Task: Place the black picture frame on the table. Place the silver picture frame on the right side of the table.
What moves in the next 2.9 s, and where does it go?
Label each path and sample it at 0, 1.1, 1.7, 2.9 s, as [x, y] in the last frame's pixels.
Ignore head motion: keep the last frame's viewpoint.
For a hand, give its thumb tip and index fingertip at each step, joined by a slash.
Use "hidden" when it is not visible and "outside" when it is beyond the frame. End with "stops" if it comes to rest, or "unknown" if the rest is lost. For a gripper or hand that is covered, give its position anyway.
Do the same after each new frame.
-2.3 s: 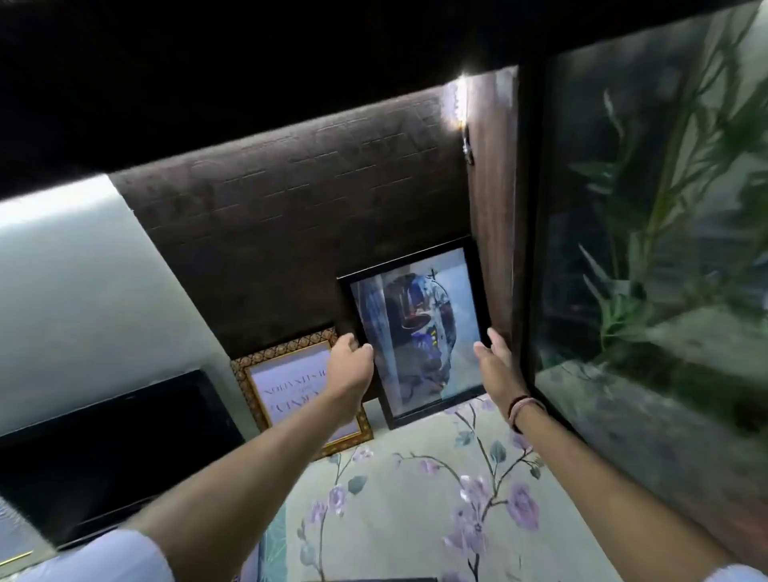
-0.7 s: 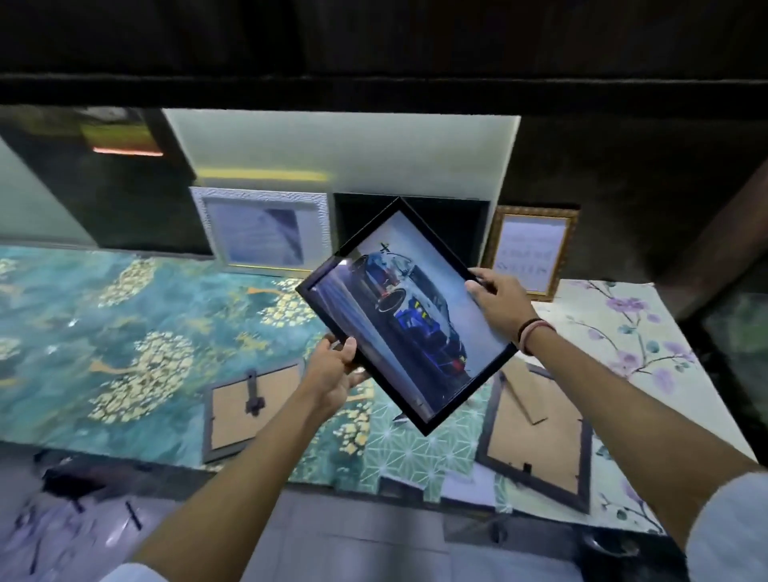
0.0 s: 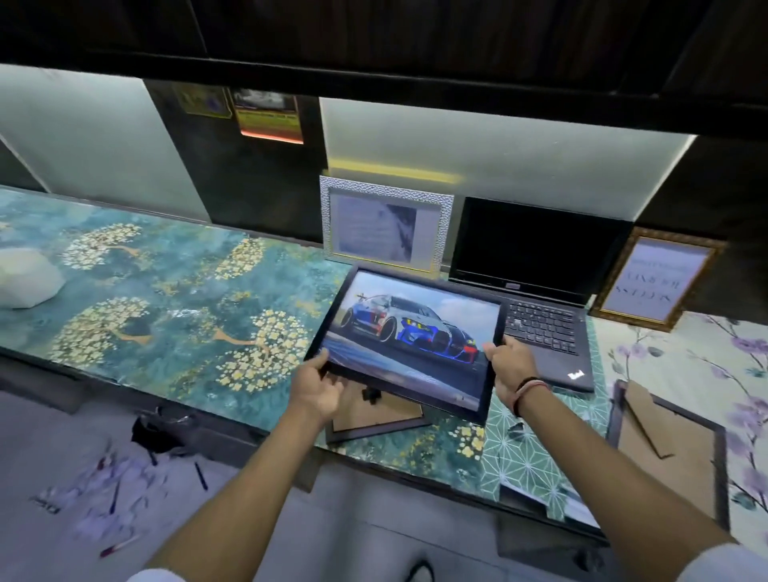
black frame with car picture: [407, 341] [375, 329] stops
silver textured picture frame: [384, 228] [384, 228] [384, 228] [461, 274]
left hand: [334, 354]/[338, 353] [295, 347]/[305, 341] [329, 237]/[323, 218] [380, 243]/[399, 222]
right hand: [482, 349]/[476, 339] [435, 331]/[435, 329] [430, 240]/[437, 241] [535, 341]/[531, 332]

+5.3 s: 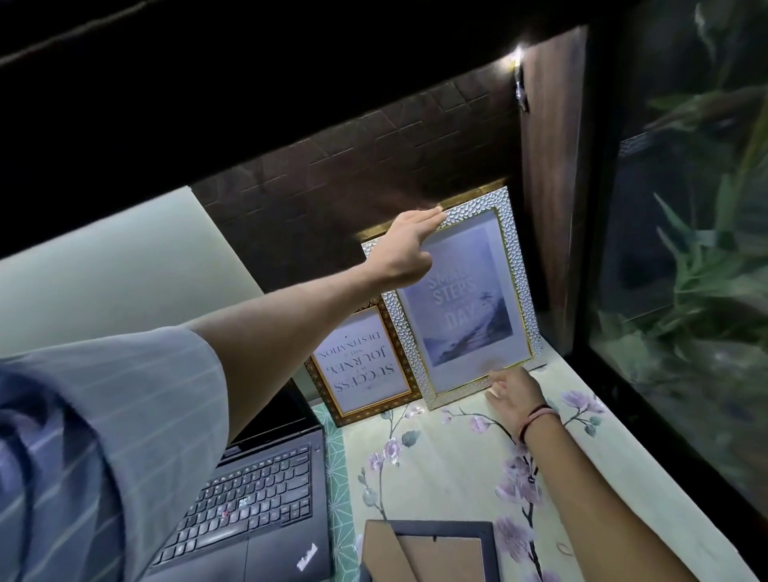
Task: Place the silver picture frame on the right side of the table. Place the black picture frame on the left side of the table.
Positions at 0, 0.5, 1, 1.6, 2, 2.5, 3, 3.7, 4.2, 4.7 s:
black frame with car picture: outside outside outside outside outside outside outside [13, 501] [57, 475] [72, 473]
silver textured picture frame: [456, 296] [456, 298] [458, 297] [471, 303] stops
left hand: [410, 258]/[438, 217] [407, 267]/[440, 217] [413, 285]/[417, 227] [377, 407]/[375, 352] [265, 475]/[275, 434] outside outside outside outside [16, 560]/[21, 517]

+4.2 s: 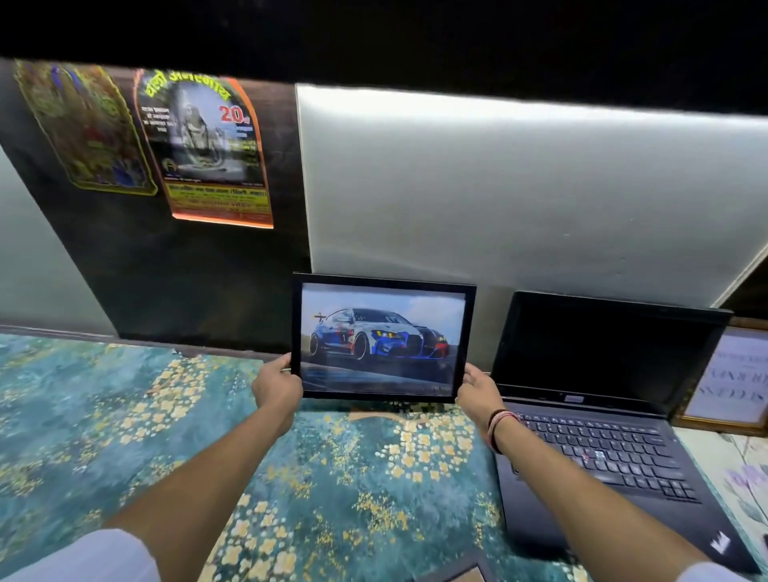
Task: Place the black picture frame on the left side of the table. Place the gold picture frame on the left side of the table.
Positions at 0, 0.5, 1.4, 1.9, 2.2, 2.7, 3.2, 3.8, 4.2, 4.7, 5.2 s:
black frame with car picture: [382, 338] [397, 343] [406, 339] stops
gold frame with Success quote: [732, 377] [732, 377] [732, 377] [732, 377] [732, 377] [739, 374] [758, 385] [739, 390] [566, 391] [330, 381] [251, 340]
left hand: [288, 381]/[292, 355] [312, 396]/[308, 357] [381, 416]/[372, 371] [612, 448]/[599, 410] outside/[764, 428] outside outside [739, 363]/[739, 373] [529, 447]/[537, 435] [260, 396]/[260, 376] [191, 362]/[202, 356]
right hand: [461, 396]/[456, 369] [469, 398]/[478, 375] [495, 411]/[493, 394] [708, 428]/[690, 429] outside outside outside outside [668, 372]/[655, 373] [334, 317]/[326, 328] [309, 329]/[303, 321]

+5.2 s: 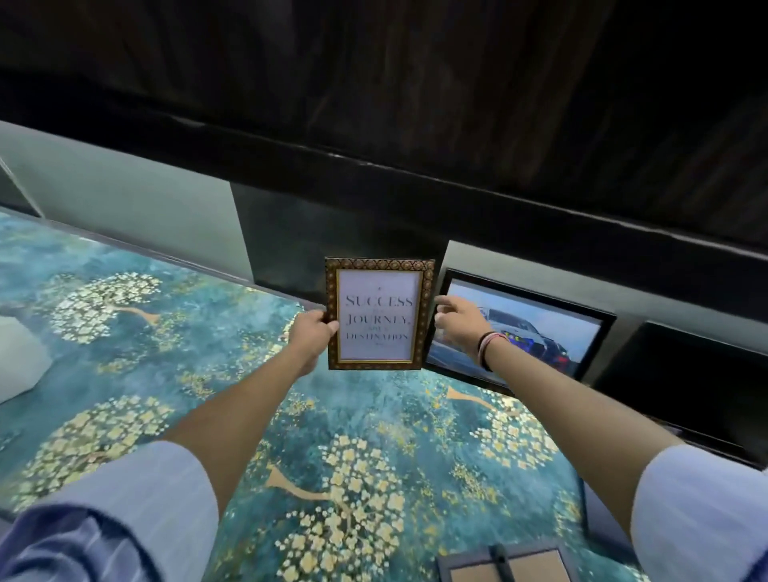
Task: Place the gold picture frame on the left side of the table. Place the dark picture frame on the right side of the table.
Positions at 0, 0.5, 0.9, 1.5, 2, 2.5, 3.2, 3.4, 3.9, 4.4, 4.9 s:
left hand: [334, 325]/[340, 321] [341, 310]/[350, 319] [360, 320]/[356, 296] [349, 323]/[341, 290] [348, 330]/[344, 295] [364, 352]/[362, 331] [532, 517]/[519, 503] outside/[583, 570] outside outside outside
right hand: [443, 320]/[434, 310] [433, 335]/[417, 308] [428, 336]/[434, 308] [422, 336]/[433, 309] [418, 335]/[431, 303] [424, 361]/[434, 334] [602, 521]/[590, 509] outside outside outside outside

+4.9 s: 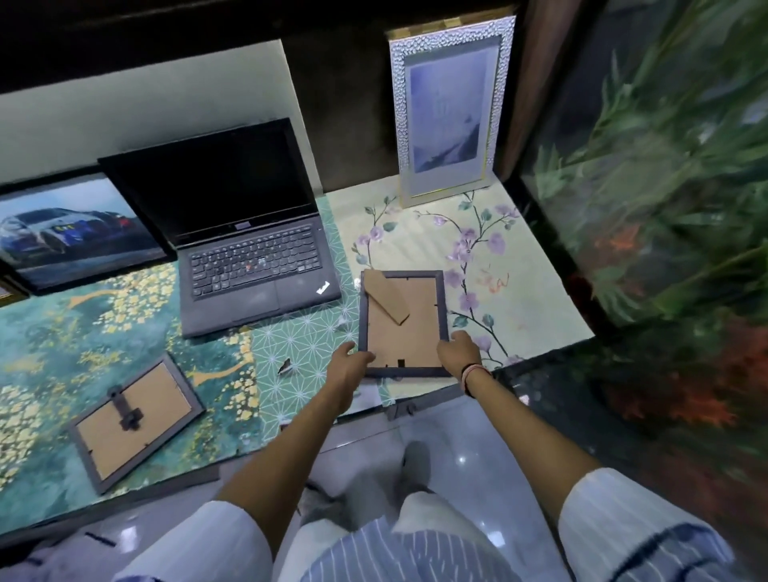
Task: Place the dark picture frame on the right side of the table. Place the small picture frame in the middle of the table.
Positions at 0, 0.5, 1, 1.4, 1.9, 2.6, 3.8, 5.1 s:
dark frame with Stay Focused quote: [403, 323] [393, 338] [397, 336] [407, 307] [402, 297] [404, 287] [401, 278] [404, 277]
left hand: [374, 357]/[356, 344] [346, 337]/[361, 330] [350, 327]/[365, 325] [355, 274]/[372, 286] [350, 286]/[366, 294] [360, 312]/[365, 313] [355, 305]/[361, 305] [103, 426]/[117, 417]
right hand: [441, 345]/[446, 345] [435, 322]/[446, 334] [377, 325]/[391, 322] [432, 273]/[406, 288] [458, 296]/[443, 297] [449, 323]/[445, 322] [444, 313]/[439, 309] [202, 408]/[193, 405]

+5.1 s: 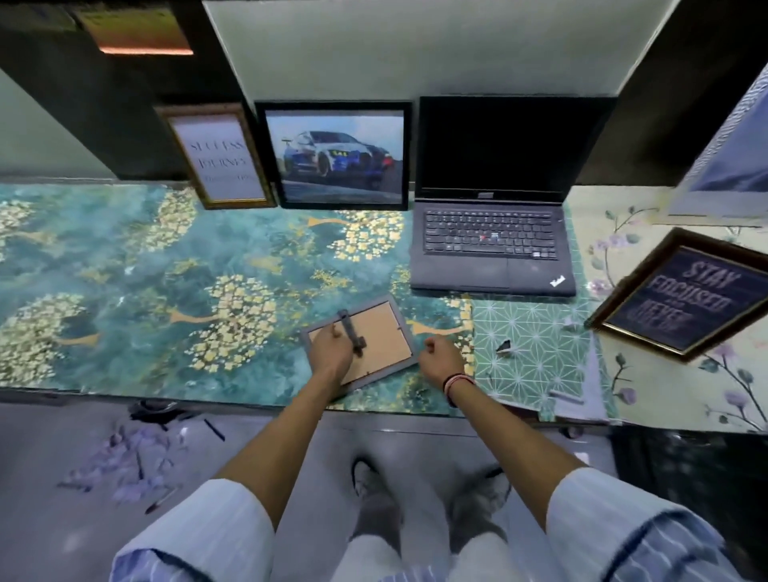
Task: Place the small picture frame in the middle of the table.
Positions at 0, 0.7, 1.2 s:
small grey-backed picture frame: [362, 344] [356, 343] [330, 298]
left hand: [340, 342]/[349, 339] [346, 314]/[346, 325] [283, 292]/[299, 301]
right hand: [432, 359]/[434, 353] [426, 370]/[415, 325] [382, 282]/[380, 277]

